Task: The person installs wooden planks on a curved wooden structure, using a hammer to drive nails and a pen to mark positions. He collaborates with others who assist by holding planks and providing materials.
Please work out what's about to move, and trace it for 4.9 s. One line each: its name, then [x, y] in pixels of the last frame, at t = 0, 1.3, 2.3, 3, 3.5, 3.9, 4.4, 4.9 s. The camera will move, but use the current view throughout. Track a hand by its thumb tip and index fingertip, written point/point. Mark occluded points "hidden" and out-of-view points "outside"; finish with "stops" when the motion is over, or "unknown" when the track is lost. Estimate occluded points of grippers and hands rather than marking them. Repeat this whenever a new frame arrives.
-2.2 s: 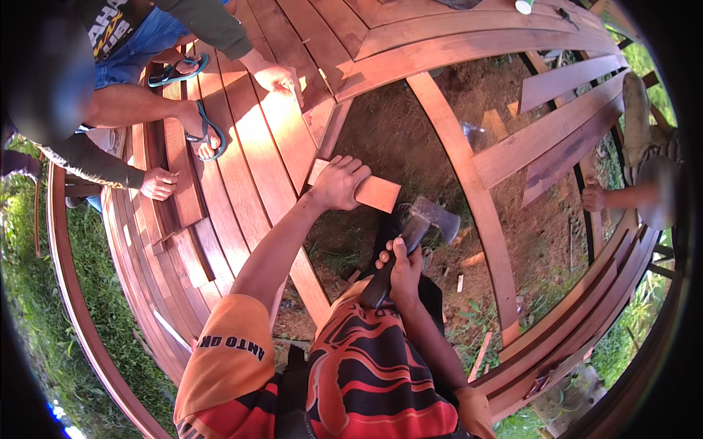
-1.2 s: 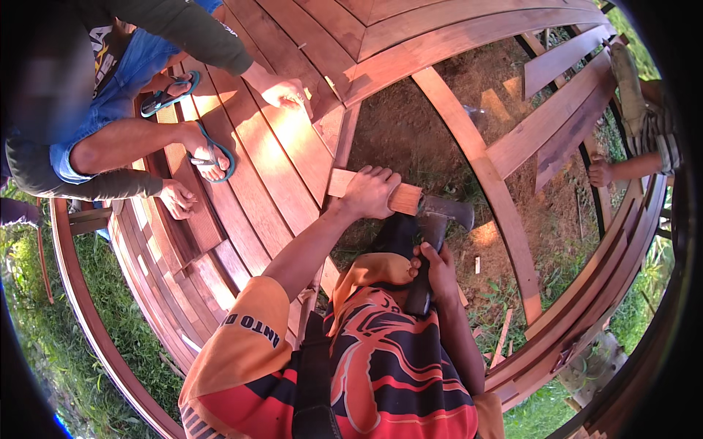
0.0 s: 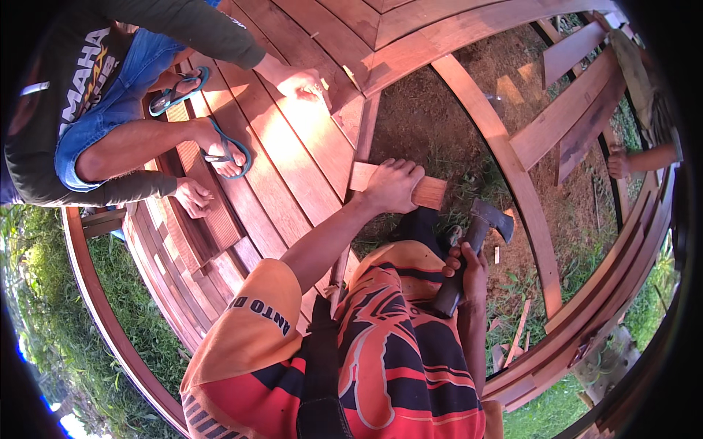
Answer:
short wooden block: [398, 185] [398, 185] [397, 184] [401, 185] [398, 184] [400, 187] [457, 268] [429, 265]
hatchet with dark handle: [476, 239] [487, 237] [586, 306] [459, 234] [561, 267] [468, 242] [536, 264] [509, 257]
left hand: [414, 203]/[416, 177] [415, 200]/[416, 174] [413, 198]/[415, 174] [416, 201]/[418, 175] [413, 200]/[415, 175] [415, 200]/[416, 175] [470, 291]/[474, 258] [448, 286]/[445, 251]
right hand: [465, 243]/[461, 240] [474, 240]/[469, 240] [579, 288]/[574, 291] [450, 242]/[445, 243] [558, 257]/[553, 256] [469, 248]/[464, 250] [529, 257]/[524, 260] [500, 263]/[494, 263]

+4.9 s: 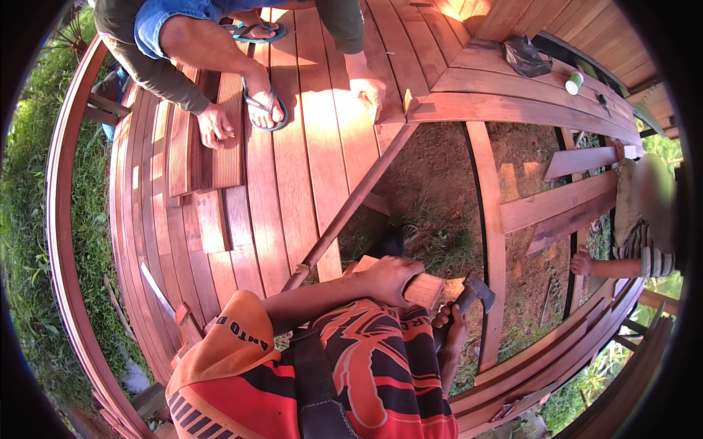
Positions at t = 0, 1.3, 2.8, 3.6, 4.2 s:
short wooden block: [400, 281] [323, 192] [324, 188] [384, 270] [370, 233]
hatchet with dark handle: [466, 303] [398, 118] [405, 125] [468, 298] [430, 309]
left hand: [410, 305]/[418, 274] [338, 201]/[317, 198] [339, 201]/[317, 196] [396, 290]/[410, 273] [382, 247]/[394, 232]
right hand: [457, 305]/[451, 304] [399, 142]/[408, 124] [402, 154]/[411, 143] [453, 311]/[456, 305] [420, 310]/[421, 308]

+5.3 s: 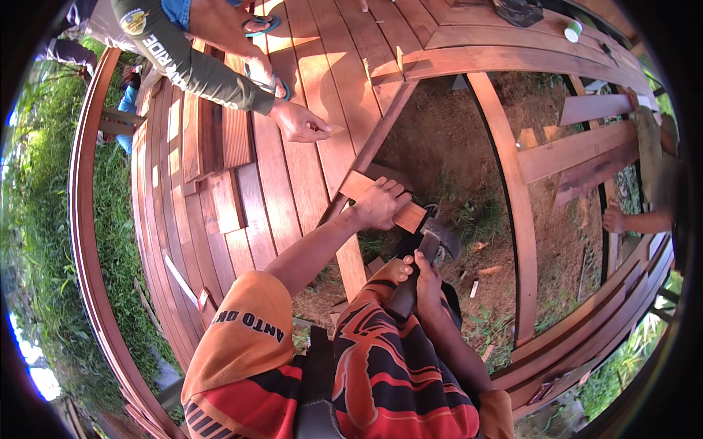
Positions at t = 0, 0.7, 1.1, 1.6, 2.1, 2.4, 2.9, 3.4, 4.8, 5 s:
hatchet with dark handle: [425, 257] [422, 253] [527, 305] [449, 266] [461, 286] [421, 256] [456, 274] [429, 276] [419, 261] [534, 325]
right hand: [417, 253]/[418, 255] [410, 253]/[410, 254] [528, 287]/[522, 288] [445, 260]/[443, 260] [452, 276]/[445, 277] [413, 259]/[412, 259] [453, 277]/[446, 276] [428, 273]/[425, 272] [414, 265]/[411, 265] [527, 312]/[522, 311]

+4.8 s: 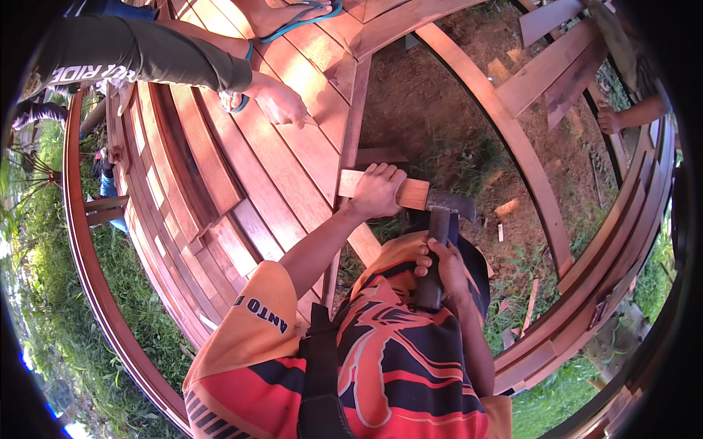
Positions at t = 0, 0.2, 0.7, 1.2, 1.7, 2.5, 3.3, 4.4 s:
short wooden block: [383, 189] [384, 191] [386, 191] [391, 197] [363, 245] [271, 236] [281, 246] [283, 303]
hatchet with dark handle: [439, 230] [571, 252] [463, 233] [482, 235] [485, 240] [439, 225] [465, 208] hidden
left hand: [398, 200]/[401, 180] [400, 201]/[401, 181] [399, 200]/[402, 180] [414, 212]/[411, 187] [399, 248]/[381, 220] [276, 219]/[265, 203] [301, 227]/[269, 221] [266, 317]/[265, 298]
right hand: [436, 237]/[433, 237] [560, 242]/[555, 242] [448, 235]/[444, 235] [472, 241]/[467, 241] [473, 251]/[470, 250] [442, 260]/[448, 238] [480, 238]/[483, 225] [475, 238]/[470, 223]

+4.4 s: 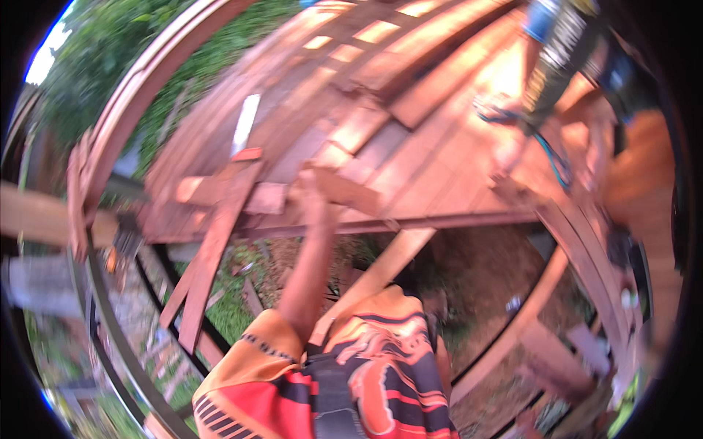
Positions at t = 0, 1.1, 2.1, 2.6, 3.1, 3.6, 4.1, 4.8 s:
short wooden block: [338, 190] [415, 181] [420, 185] [385, 186] [322, 179] stops
hatchet with dark handle: hidden [361, 135] [369, 143] [368, 128] [460, 310] [460, 354] [466, 357] [455, 317]
left hand: [309, 173]/[321, 166] [420, 160]/[422, 161] [422, 163]/[422, 162] [371, 163]/[370, 161] [292, 168]/[287, 171] [420, 314]/[418, 304] [381, 284]/[379, 278] [395, 232]/[384, 237]
right hand: [426, 342]/[432, 334] [422, 150]/[384, 126] [417, 148]/[384, 136] [428, 182]/[415, 136] [449, 348]/[460, 323] [435, 378]/[450, 359] [446, 380]/[464, 361] [446, 350]/[451, 340]

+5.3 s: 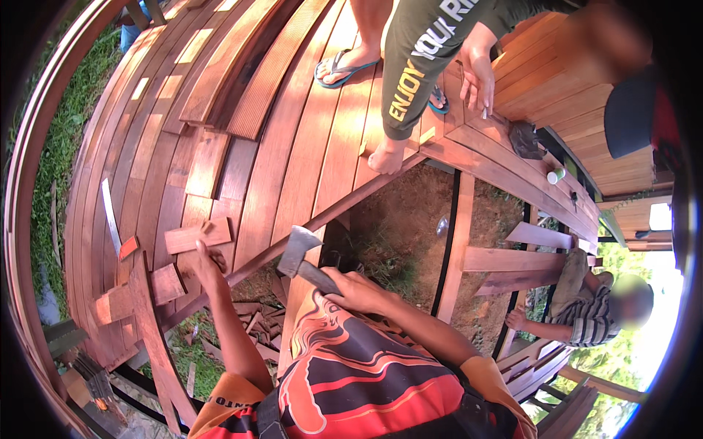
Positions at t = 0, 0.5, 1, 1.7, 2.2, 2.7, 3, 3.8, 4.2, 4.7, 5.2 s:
hatchet with dark handle: [308, 263] [258, 254] [198, 217] [189, 219] [206, 229] [206, 229] [206, 229] [206, 229] [206, 229] [206, 229] hidden
long plank with angled end: [543, 237] [543, 237] [543, 237] [543, 237] [543, 237] [543, 237] [533, 224] [529, 219] [526, 221] [519, 215] [497, 206]
left hand: [196, 243]/[217, 255] [249, 251]/[261, 254] [191, 196]/[195, 207] [186, 212]/[165, 222] [304, 227]/[294, 240] [384, 232]/[375, 241] [412, 225]/[403, 232] [425, 206]/[420, 210] [426, 217]/[412, 217] [386, 206]/[361, 207] [370, 203]/[363, 202]
right hand: [327, 299]/[323, 271] [286, 297]/[279, 268] [408, 278]/[410, 264] [414, 275]/[417, 263] [485, 270]/[487, 265] [511, 239]/[509, 246] [509, 224]/[501, 225] [465, 225]/[462, 228] [487, 232]/[480, 234] [490, 227]/[483, 226] [495, 221]/[488, 223]

